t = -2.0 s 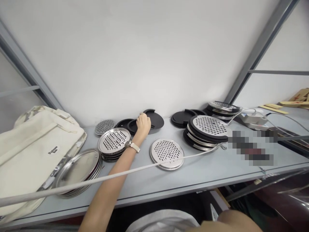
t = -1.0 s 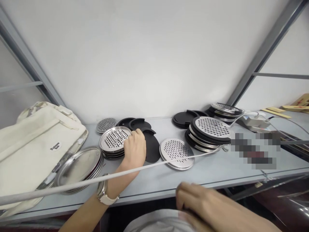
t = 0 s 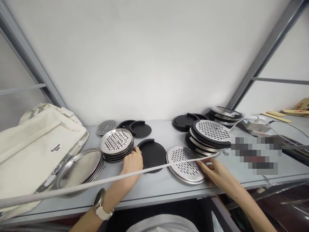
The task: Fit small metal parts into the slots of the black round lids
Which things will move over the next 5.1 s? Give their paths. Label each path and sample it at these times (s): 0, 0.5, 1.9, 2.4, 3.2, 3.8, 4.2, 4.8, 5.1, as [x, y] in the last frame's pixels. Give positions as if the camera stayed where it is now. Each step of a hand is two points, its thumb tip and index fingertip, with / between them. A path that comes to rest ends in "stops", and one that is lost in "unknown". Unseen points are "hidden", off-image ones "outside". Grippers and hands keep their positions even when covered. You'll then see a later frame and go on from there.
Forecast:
black round plastic lid: [152, 155] [153, 157] [160, 160] [160, 159] [159, 159] [159, 159] [160, 151] stops
perforated round steel tray: [187, 164] [190, 160] [164, 160] [163, 159] [163, 159] [162, 158] [163, 150] hidden hidden
small metal clip: [226, 153] [226, 153] [226, 153] [226, 153] [225, 153] [227, 153] [225, 155] [189, 142] [173, 136]
left hand: [137, 155]/[136, 150] [141, 158]/[140, 152] [143, 165]/[148, 161] [153, 168]/[162, 156] [157, 172]/[167, 162] [160, 177]/[166, 164] [162, 162]/[166, 153] [147, 134]/[148, 137] [152, 140]/[150, 139]
right hand: [197, 161]/[201, 165] [201, 155]/[204, 153] [174, 171]/[176, 159] [209, 161]/[210, 163] [225, 154]/[228, 152] [229, 151]/[230, 152] [224, 158]/[227, 167] [169, 150]/[174, 157] [172, 133]/[173, 138]

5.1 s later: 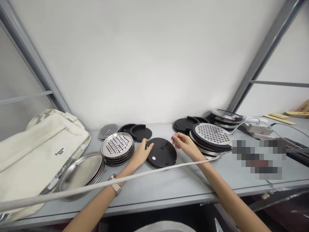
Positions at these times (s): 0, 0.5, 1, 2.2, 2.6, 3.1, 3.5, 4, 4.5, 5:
black round plastic lid: [161, 153] [163, 159] stops
small metal clip: [173, 139] [170, 142] [159, 135] [157, 134] [159, 135] [155, 135] [160, 134] [161, 132] [156, 138] [157, 137]
left hand: [152, 144]/[150, 143] [153, 147]/[156, 143] [161, 142]/[157, 137] [157, 144]/[157, 146] [158, 143]/[158, 144] [156, 140]/[154, 140] [158, 143]/[156, 141] [161, 148]/[164, 146] [157, 142]/[158, 141] [157, 143]/[157, 140]
right hand: [172, 136]/[172, 141] [169, 135]/[169, 138] [159, 131]/[160, 134] [160, 132]/[158, 137] [160, 132]/[158, 138] [158, 136]/[155, 139] [161, 135]/[159, 132] [164, 132]/[164, 134] [160, 138]/[159, 139] [158, 142]/[154, 139]

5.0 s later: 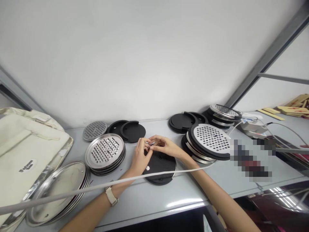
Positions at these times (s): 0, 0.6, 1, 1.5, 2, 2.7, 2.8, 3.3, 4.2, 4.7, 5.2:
black round plastic lid: [159, 165] [159, 165] [159, 165] [159, 165] [153, 162] [150, 164] [150, 164] [150, 164] [149, 168] [149, 169] [151, 170]
small metal clip: [151, 143] [149, 144] [151, 144] [156, 141] [158, 137] [153, 143] [152, 143] [152, 143] [153, 146] [154, 147] [154, 149]
left hand: [151, 146]/[151, 143] [149, 144]/[149, 143] [151, 145]/[150, 144] [160, 158]/[158, 146] [156, 156]/[157, 146] [157, 156]/[154, 142] [155, 155]/[155, 143] [153, 153]/[155, 142] [153, 160]/[156, 144] [155, 161]/[157, 147] [157, 163]/[158, 148]
right hand: [152, 147]/[148, 142] [154, 144]/[152, 144] [153, 149]/[150, 147] [157, 137]/[156, 141] [158, 135]/[157, 138] [153, 142]/[156, 145] [153, 142]/[156, 146] [154, 143]/[156, 146] [154, 146]/[156, 148] stops

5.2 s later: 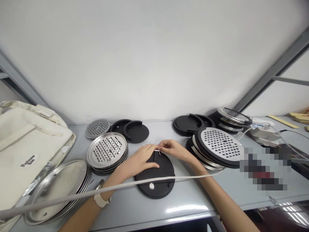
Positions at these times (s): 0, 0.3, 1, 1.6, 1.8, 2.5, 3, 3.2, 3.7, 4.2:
left hand: [161, 166]/[162, 151] [160, 166]/[159, 155] [156, 151]/[158, 150] [152, 147]/[156, 147] [152, 148]/[156, 147] [157, 157]/[154, 157] stops

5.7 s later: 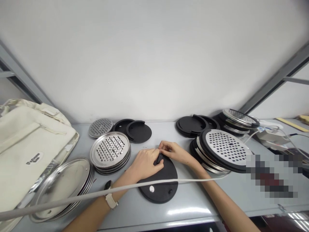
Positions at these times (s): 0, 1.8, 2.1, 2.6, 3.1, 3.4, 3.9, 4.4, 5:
black round plastic lid: [157, 177] [155, 178] [155, 179] [153, 176] [152, 172] stops
left hand: [161, 160]/[158, 160] [160, 161]/[156, 162] [160, 162]/[156, 163] [160, 161]/[159, 161] [159, 157]/[157, 156] [160, 156]/[155, 156] [160, 155]/[155, 158] [160, 155]/[156, 152] [160, 155]/[159, 153]
right hand: [159, 150]/[161, 153] [160, 149]/[165, 154] stops

